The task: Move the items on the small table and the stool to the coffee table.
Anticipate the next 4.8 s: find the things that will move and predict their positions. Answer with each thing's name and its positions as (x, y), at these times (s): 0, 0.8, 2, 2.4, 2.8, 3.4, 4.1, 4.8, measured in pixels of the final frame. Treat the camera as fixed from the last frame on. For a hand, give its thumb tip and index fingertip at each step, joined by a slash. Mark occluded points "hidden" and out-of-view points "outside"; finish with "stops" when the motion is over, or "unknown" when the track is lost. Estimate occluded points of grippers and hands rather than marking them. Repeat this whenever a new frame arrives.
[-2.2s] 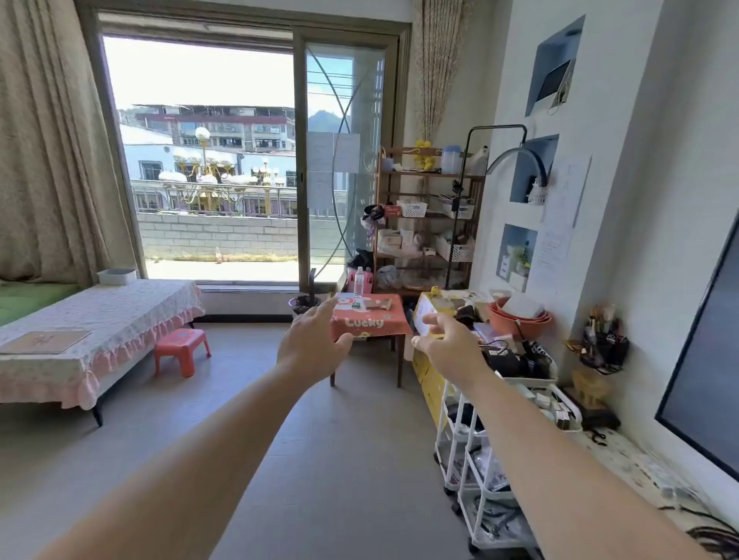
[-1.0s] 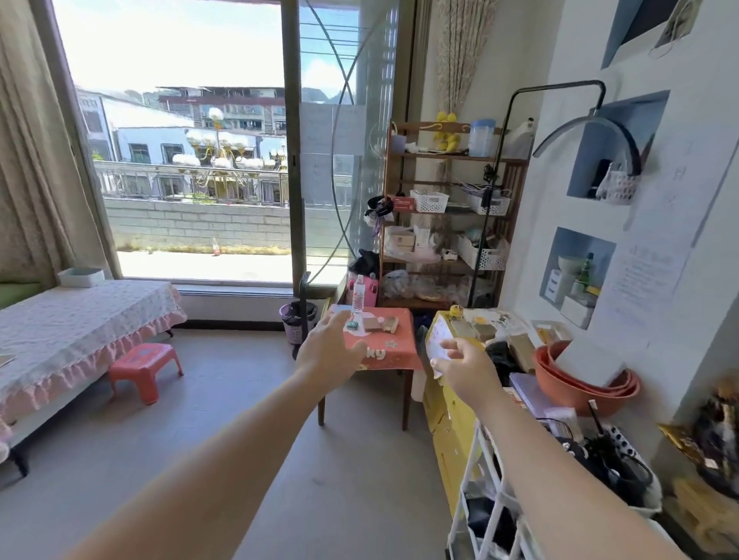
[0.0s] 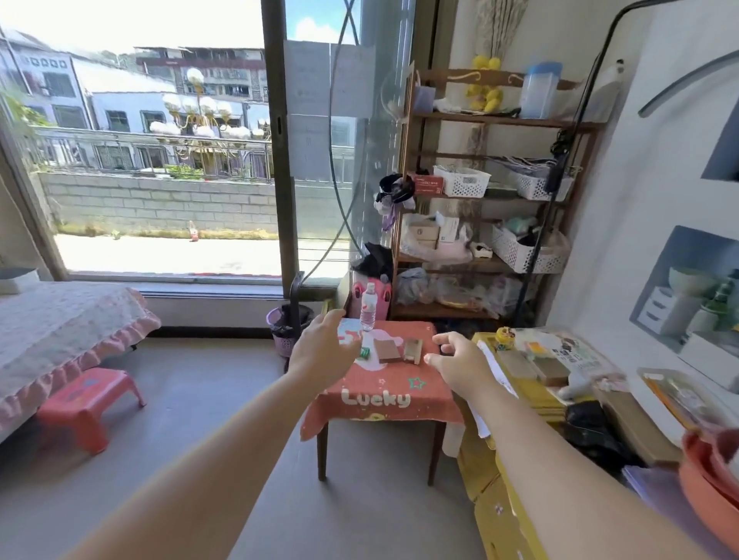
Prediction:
small green tin: (364, 352) (364, 352) (364, 352) (364, 352) (364, 352) (365, 353) (350, 334) (291, 290)
small brown notebook: (387, 350) (387, 350) (387, 350) (387, 350) (387, 350) (385, 350) (372, 333) (311, 283)
left hand: (359, 334)/(341, 307) (367, 274)/(358, 262) (360, 304)/(355, 303) (362, 332)/(354, 332) (365, 344)/(358, 343) (366, 352)/(359, 348) (355, 333)/(349, 328) (296, 289)/(286, 285)
right hand: (426, 351)/(430, 336) (407, 281)/(408, 276) (392, 314)/(396, 314) (387, 334)/(393, 334) (384, 344)/(398, 340) (377, 352)/(396, 348) (373, 332)/(380, 329) (315, 281)/(315, 276)

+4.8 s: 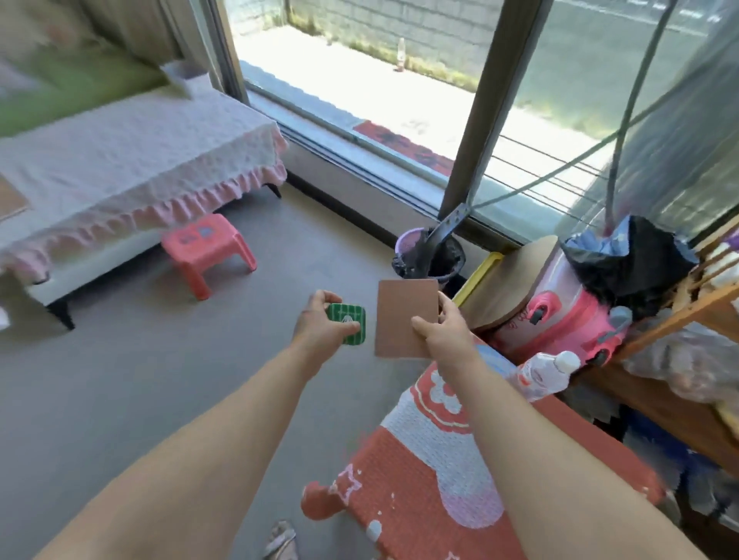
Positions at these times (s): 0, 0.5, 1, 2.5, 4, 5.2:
small green tin: (345, 324) (138, 265) (21, 212) outside (53, 179) (29, 156)
small brown notebook: (406, 318) (218, 246) (95, 185) (29, 76) (59, 147) (60, 150)
left hand: (359, 327)/(345, 305) (144, 264)/(123, 246) (21, 202)/outside outside (36, 156)/(29, 160) (10, 125)/(6, 132)
right hand: (416, 322)/(432, 295) (225, 247)/(252, 208) (99, 183)/(121, 153) (33, 73)/(39, 61) (63, 145)/(69, 140) (45, 116)/(57, 118)

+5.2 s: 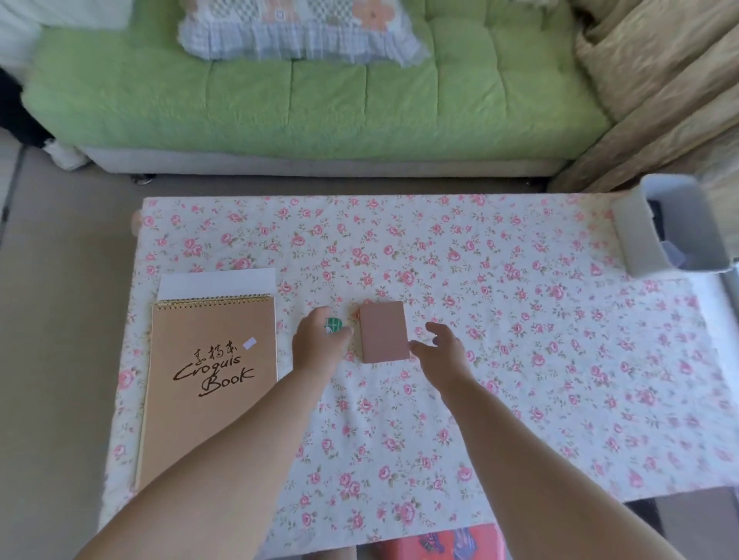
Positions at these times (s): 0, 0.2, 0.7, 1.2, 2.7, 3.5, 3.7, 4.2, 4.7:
small green tin: (333, 326) (323, 338) stops
left hand: (348, 324)/(331, 306) (393, 331)/(371, 301) outside/(694, 542) outside unknown
right hand: (418, 340)/(430, 320) (449, 353)/(459, 332) outside outside unknown

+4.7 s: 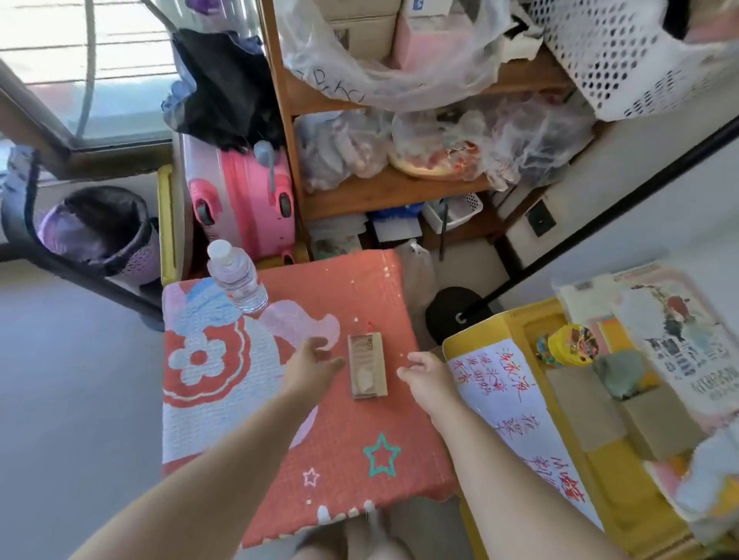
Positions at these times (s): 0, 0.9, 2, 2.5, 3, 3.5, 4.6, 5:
tan to-do checklist board with red loop: (367, 365) (368, 366) (7, 504) outside hidden hidden hidden hidden
left hand: (342, 355)/(326, 338) (363, 368)/(350, 356) (6, 519)/outside outside unknown
right hand: (399, 368)/(405, 354) (378, 369)/(384, 348) (38, 515)/(9, 473) outside unknown

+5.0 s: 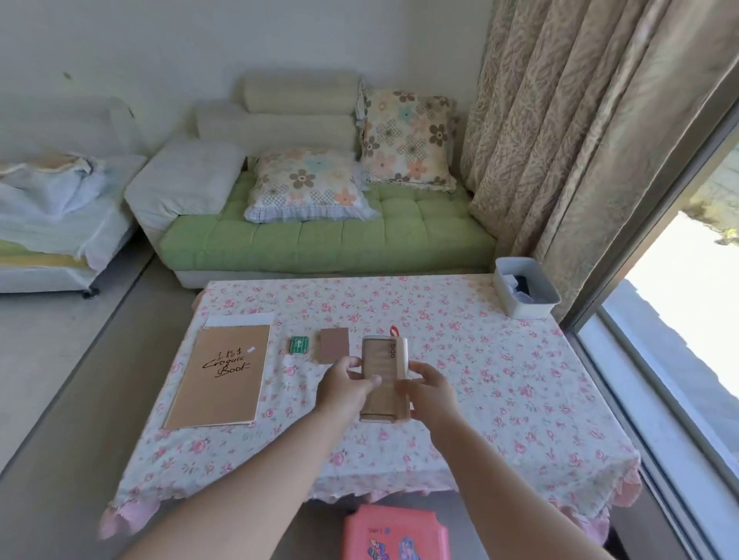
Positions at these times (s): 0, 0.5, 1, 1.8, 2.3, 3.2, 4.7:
tan to-do checklist board with red loop: (385, 379) (393, 333) (378, 317) (376, 340) (374, 321) (363, 292) hidden
left hand: (380, 370)/(366, 359) (388, 328)/(375, 321) (374, 311)/(366, 309) (370, 338)/(366, 335) (377, 319)/(366, 316) (416, 275)/(408, 267) unknown
right hand: (402, 384)/(401, 363) (407, 337)/(406, 323) (388, 316)/(389, 310) (386, 336)/(387, 332) (394, 318)/(397, 317) (447, 285)/(452, 278) unknown

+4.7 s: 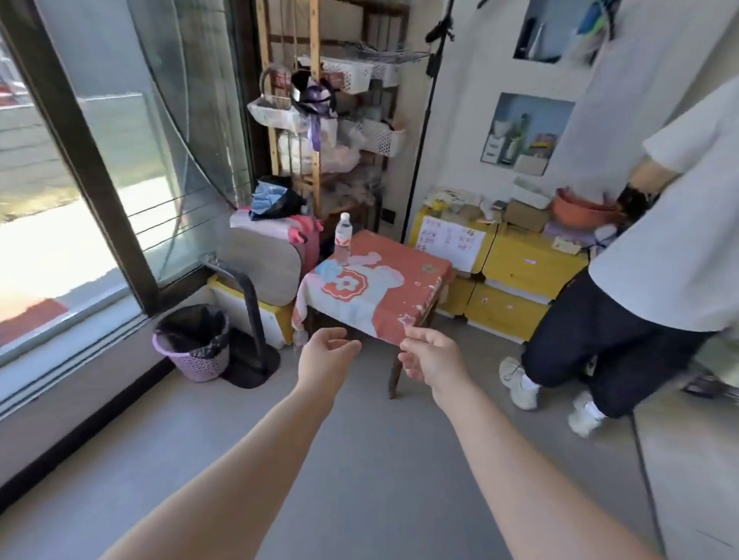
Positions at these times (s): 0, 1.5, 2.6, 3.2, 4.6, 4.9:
clear plastic water bottle: (343, 238) (343, 238) (343, 238) (345, 238) (338, 215) (335, 265)
left hand: (353, 341)/(342, 331) (440, 209)/(428, 209) (367, 236)/(356, 240) (356, 234)/(345, 239) (354, 215)/(336, 226) (348, 265)/(331, 285)
right hand: (399, 342)/(397, 332) (460, 205)/(455, 202) (374, 227)/(367, 222) (350, 241)/(340, 230) (360, 202)/(331, 196) (373, 245)/(324, 239)

